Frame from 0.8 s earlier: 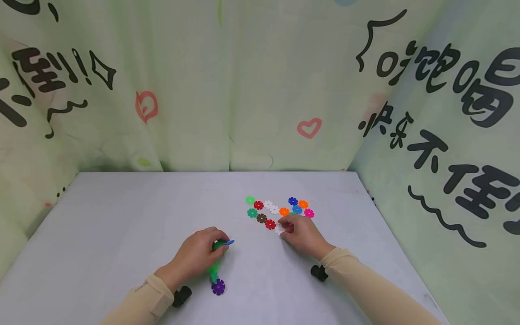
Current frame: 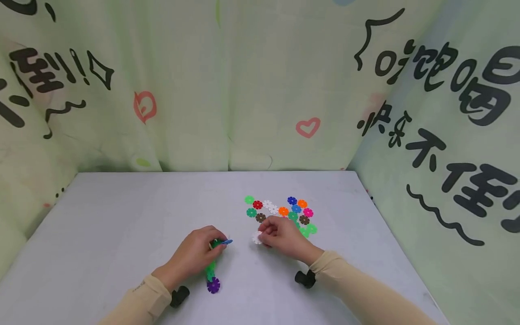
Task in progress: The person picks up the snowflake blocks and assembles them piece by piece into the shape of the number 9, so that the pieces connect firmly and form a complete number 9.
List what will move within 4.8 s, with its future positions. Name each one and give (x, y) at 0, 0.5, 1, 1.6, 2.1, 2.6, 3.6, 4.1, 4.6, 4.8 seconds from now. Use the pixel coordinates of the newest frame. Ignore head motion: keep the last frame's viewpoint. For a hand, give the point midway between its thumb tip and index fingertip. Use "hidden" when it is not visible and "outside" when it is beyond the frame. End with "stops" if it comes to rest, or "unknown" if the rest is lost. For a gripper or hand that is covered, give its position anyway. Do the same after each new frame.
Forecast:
white snowflake block: (257, 237) (240, 240) (239, 240) (237, 242) (236, 244) (234, 247) (230, 245) (228, 244) stops
red snowflake block: (269, 222) (269, 222) (269, 222) (269, 222) (269, 222) (269, 222) (270, 225) (252, 242) (238, 244) (238, 242)
right hand: (267, 234) (250, 236) (249, 237) (248, 239) (247, 240) (248, 244) (277, 225) (261, 241) (248, 245) (248, 244)

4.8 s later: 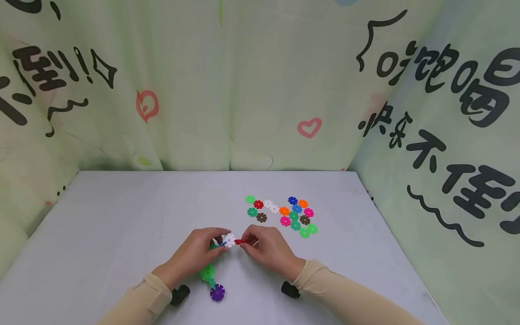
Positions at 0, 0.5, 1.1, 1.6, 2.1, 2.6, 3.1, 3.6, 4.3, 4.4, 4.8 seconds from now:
red snowflake block: (240, 241) (240, 242) (237, 242) (231, 244) (229, 243) (229, 242) (227, 241) (225, 240) (225, 243) stops
brown snowflake block: (262, 217) (262, 217) (262, 217) (262, 217) (262, 217) (262, 219) (251, 234) (237, 241) (236, 244) stops
right hand: (249, 243) (247, 244) (247, 243) (260, 234) (270, 217) (271, 219) (261, 231) (248, 237) (245, 240) stops

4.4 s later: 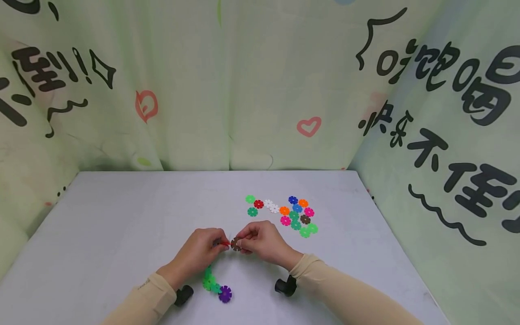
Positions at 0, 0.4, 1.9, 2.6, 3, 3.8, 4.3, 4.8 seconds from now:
teal snowflake block: (252, 212) (252, 212) (253, 212) (255, 214) (255, 214) (255, 214) (255, 215) (254, 224)
left hand: (236, 246) (238, 245) (233, 242) (229, 238) (228, 238) (224, 236) (231, 241) (232, 241)
right hand: (245, 241) (244, 243) (260, 212) (262, 213) (262, 213) (262, 214) (263, 214) (262, 223)

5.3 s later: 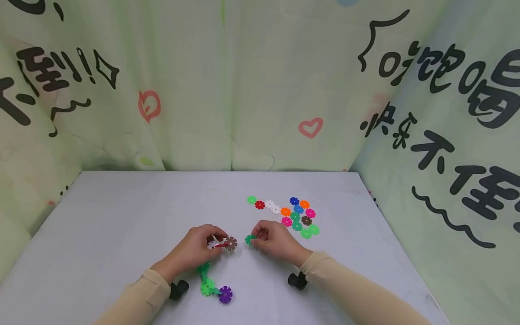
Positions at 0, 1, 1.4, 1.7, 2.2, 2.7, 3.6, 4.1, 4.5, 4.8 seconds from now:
teal snowflake block: (250, 239) (239, 242) (238, 242) (237, 242) (235, 243) (238, 239) stops
right hand: (259, 239) (250, 243) stops

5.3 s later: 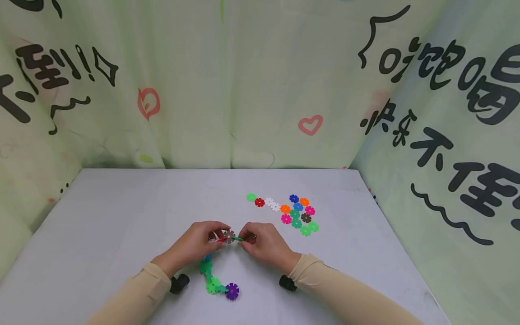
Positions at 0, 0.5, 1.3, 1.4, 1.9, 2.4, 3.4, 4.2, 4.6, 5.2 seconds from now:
teal snowflake block: (237, 238) (235, 240) (234, 238) (234, 238) (234, 237) (233, 237) (232, 238) (229, 239) stops
pink snowflake block: (286, 218) (286, 218) (287, 218) (287, 219) (272, 227) (244, 237) (241, 241) stops
right hand: (247, 240) (268, 226) (293, 219) (293, 220) (279, 225) (254, 234) (252, 238) (251, 240) (278, 234) (312, 232)

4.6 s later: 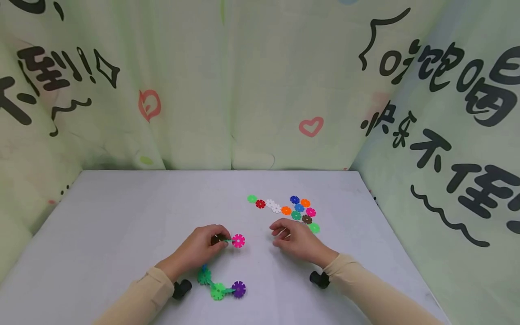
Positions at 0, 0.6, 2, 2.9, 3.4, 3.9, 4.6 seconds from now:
light green snowflake block: (308, 233) (308, 233) (248, 238) (245, 240) stops
right hand: (279, 235) (313, 233) (258, 239) (253, 242) stops

